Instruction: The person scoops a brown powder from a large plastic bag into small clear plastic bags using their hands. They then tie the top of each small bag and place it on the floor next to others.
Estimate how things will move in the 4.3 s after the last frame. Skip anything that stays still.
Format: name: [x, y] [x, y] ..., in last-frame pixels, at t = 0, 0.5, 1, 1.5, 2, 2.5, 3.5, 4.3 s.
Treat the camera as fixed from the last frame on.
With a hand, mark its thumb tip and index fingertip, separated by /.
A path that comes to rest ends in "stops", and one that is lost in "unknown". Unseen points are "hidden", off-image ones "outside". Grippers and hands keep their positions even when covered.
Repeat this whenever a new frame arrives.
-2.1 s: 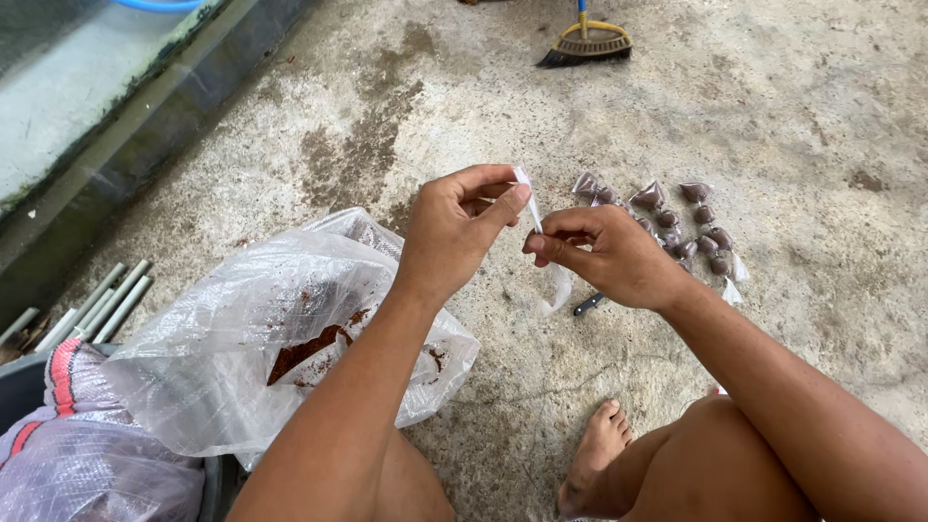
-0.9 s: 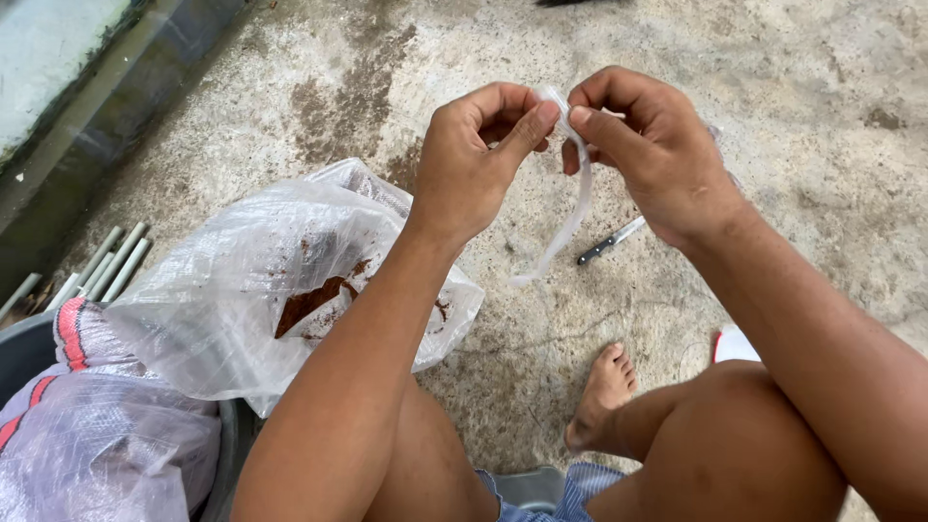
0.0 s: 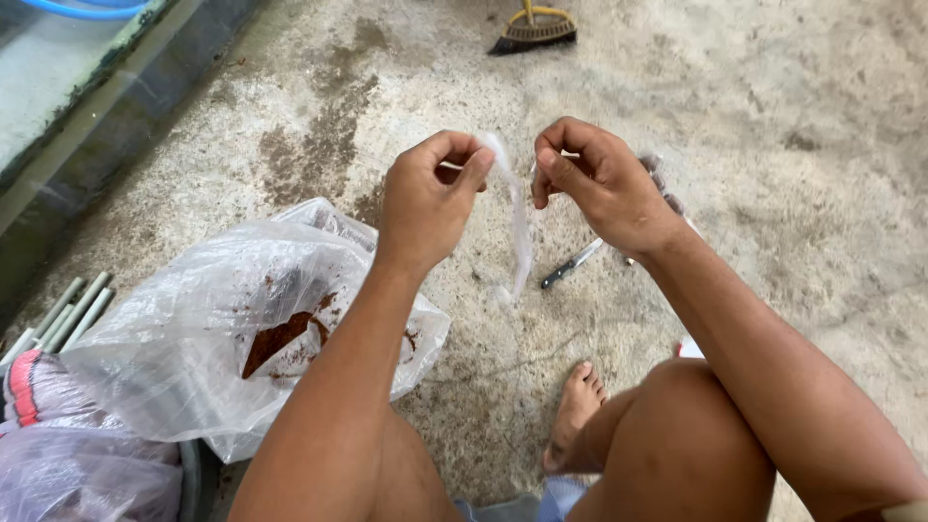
small narrow clear plastic bag: [519, 218] [517, 214] [473, 203] [485, 211] [475, 214] [465, 216] [488, 223] [482, 218]
left hand: [490, 157]/[491, 162] [508, 180]/[511, 180] [464, 153]/[465, 162] [490, 170]/[489, 176] [480, 173]/[476, 178] [472, 181]/[469, 184] [475, 191]/[463, 184] [484, 184]/[475, 184]
right hand: [543, 151]/[543, 165] [519, 186]/[507, 144] [524, 181]/[523, 154] [508, 192]/[506, 165] [497, 182]/[501, 170] [483, 201]/[486, 176] [513, 204]/[517, 204] [506, 239]/[497, 213]

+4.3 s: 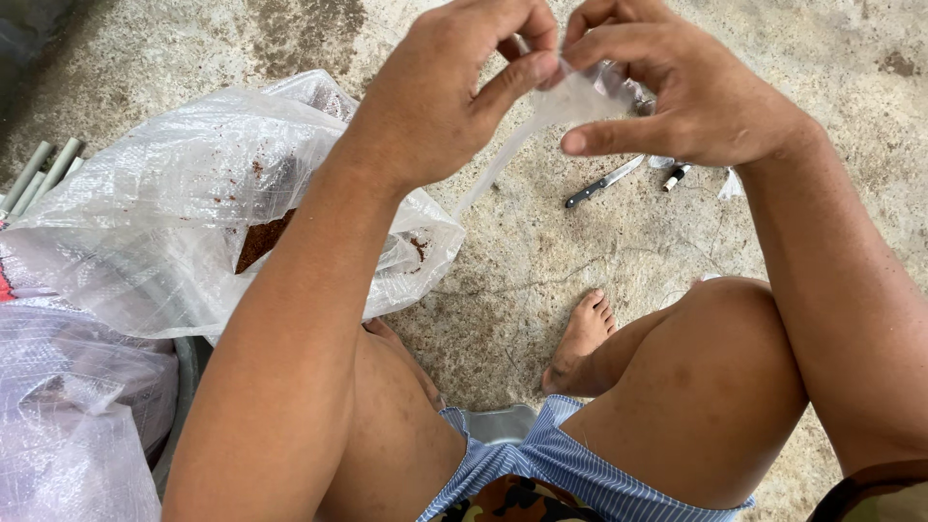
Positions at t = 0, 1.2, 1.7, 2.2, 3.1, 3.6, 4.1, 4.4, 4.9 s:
small narrow clear plastic bag: [544, 116] [565, 83] [598, 105] [648, 148] [614, 161] [618, 169] [574, 256] [512, 277] [491, 268]
left hand: [555, 63]/[541, 63] [577, 119]/[556, 104] [569, 148]/[571, 158] [607, 197]/[611, 196] [527, 266]/[549, 265] [532, 267]/[524, 275] [512, 359]/[507, 364] [504, 306]/[484, 308] [415, 290]/[399, 299]
right hand: [575, 149]/[567, 110] outside/[588, 6] outside unknown

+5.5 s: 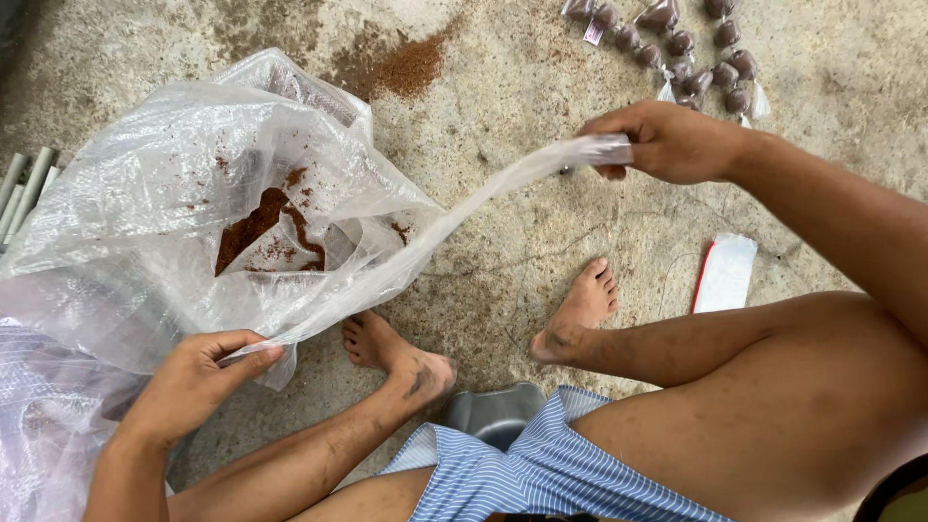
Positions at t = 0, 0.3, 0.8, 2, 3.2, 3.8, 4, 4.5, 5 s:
small narrow clear plastic bag: [442, 228] [499, 153] [518, 241] [562, 236] [586, 215] [606, 252] [598, 237] [663, 262] [472, 214]
left hand: [277, 359]/[283, 363] [388, 326]/[403, 326] [530, 351]/[533, 348] [517, 395]/[513, 412] [521, 320]/[513, 354] [519, 402]/[516, 434] [529, 370]/[531, 407] [585, 440]/[574, 489] [341, 494]/[269, 419]
right hand: [602, 152]/[581, 162] [606, 44]/[558, 86] [541, 88]/[536, 111] [610, 60]/[601, 94] [693, 46]/[685, 83] [708, 26]/[706, 60] [721, 25]/[725, 77] [640, 90]/[654, 107] [382, 155]/[377, 137]

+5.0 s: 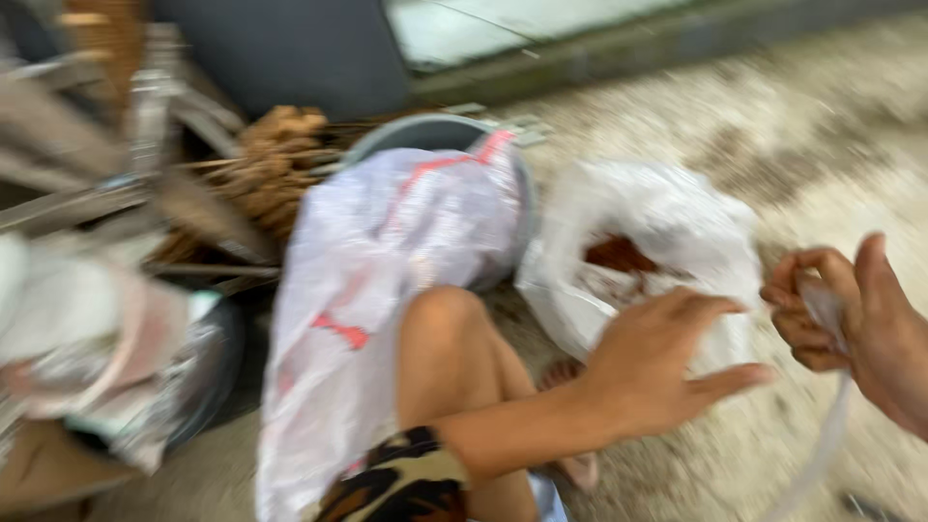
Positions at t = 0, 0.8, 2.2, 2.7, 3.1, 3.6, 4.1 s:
small narrow clear plastic bag: [832, 413] [766, 296] [763, 248] [719, 206] [684, 209] [688, 208] [674, 199]
large translucent woven plastic sack: [638, 254] [638, 254] [638, 254] [638, 254] [684, 295] [732, 281] [727, 287]
left hand: [756, 387]/[724, 331] [769, 235]/[761, 228] [771, 205]/[736, 219] [712, 165]/[710, 171] [675, 166]/[673, 174] [704, 145]/[680, 172] [700, 138]/[677, 171]
right hand: [840, 322]/[835, 312] [820, 227]/[819, 243] [839, 232]/[852, 234] [767, 300]/[768, 276] [785, 369]/[781, 385] [866, 290]/[856, 311] [877, 303]/[863, 342]

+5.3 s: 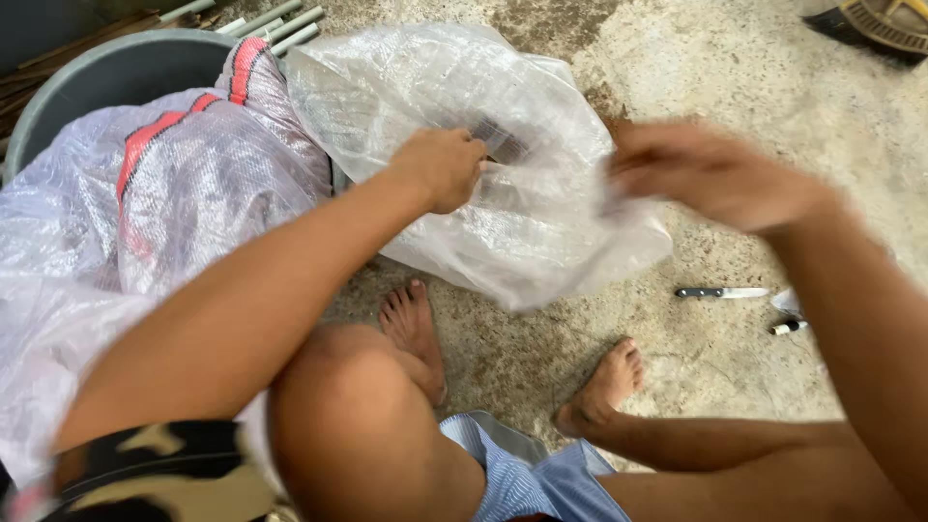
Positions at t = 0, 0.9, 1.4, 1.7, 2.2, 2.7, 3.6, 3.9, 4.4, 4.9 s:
small narrow clear plastic bag: [609, 239] [504, 262] [487, 332] [542, 246] [538, 239] [582, 222] [571, 237] [562, 232] [547, 214] [552, 204]
large translucent woven plastic sack: [486, 167] [508, 131] [526, 152] [514, 141] [514, 130] [519, 163] [500, 140] [506, 141] [502, 143] [500, 148]
left hand: [484, 173]/[474, 161] [480, 87]/[477, 65] [570, 30]/[573, 3] [524, 121]/[543, 76] [510, 129]/[559, 83] [472, 48]/[450, 43] [492, 64]/[488, 31] [480, 190]/[511, 157] [467, 186]/[468, 157] [528, 148]/[506, 147]
right hand: [632, 191]/[624, 201] [540, 190]/[537, 185] [547, 313]/[557, 315] [553, 192]/[538, 164] [537, 147]/[541, 146] [568, 166]/[573, 168] [545, 179]/[544, 168] [558, 165]/[558, 156] [565, 169]/[558, 157] [584, 194]/[585, 184]

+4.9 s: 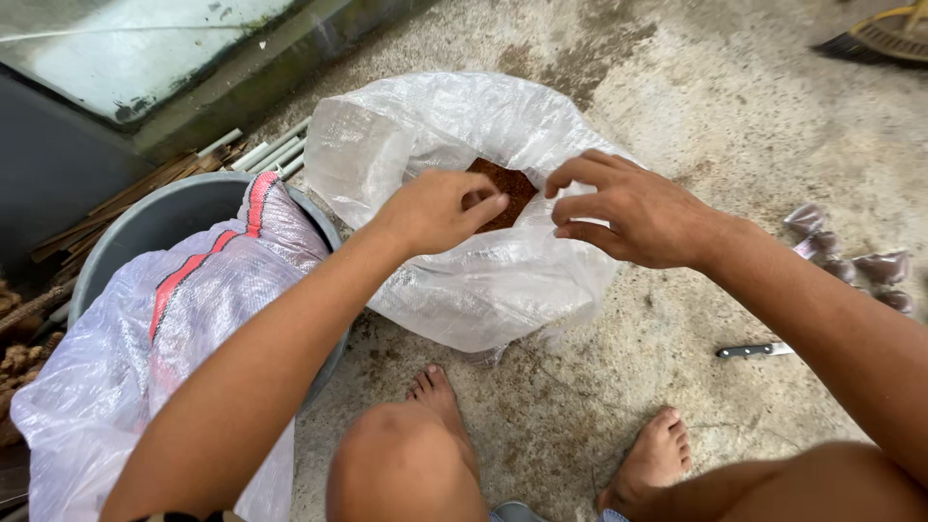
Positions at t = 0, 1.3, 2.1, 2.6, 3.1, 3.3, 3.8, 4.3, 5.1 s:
small narrow clear plastic bag: [534, 254] [301, 171] [379, 95] [456, 171] [470, 164] [470, 164] [483, 175] [489, 174] [479, 151]
handful of brown powder: hidden hidden hidden [513, 170] [513, 121] [516, 113] [528, 85] [492, 93] [474, 139]
left hand: [504, 205]/[489, 206] [77, 114]/[152, 183] [305, 44]/[347, 88] [435, 150]/[423, 165] [451, 140]/[437, 150] [457, 138]/[445, 144] [472, 135]/[463, 154] [479, 125]/[470, 141] [459, 133]/[453, 135]
right hand: [562, 240]/[562, 230] [506, 145]/[503, 152] [491, 256]/[474, 224] [497, 186]/[517, 171] [489, 100]/[521, 127] [485, 138]/[520, 151] [488, 29]/[515, 63] [501, 12]/[498, 60] [498, 148]/[503, 151]

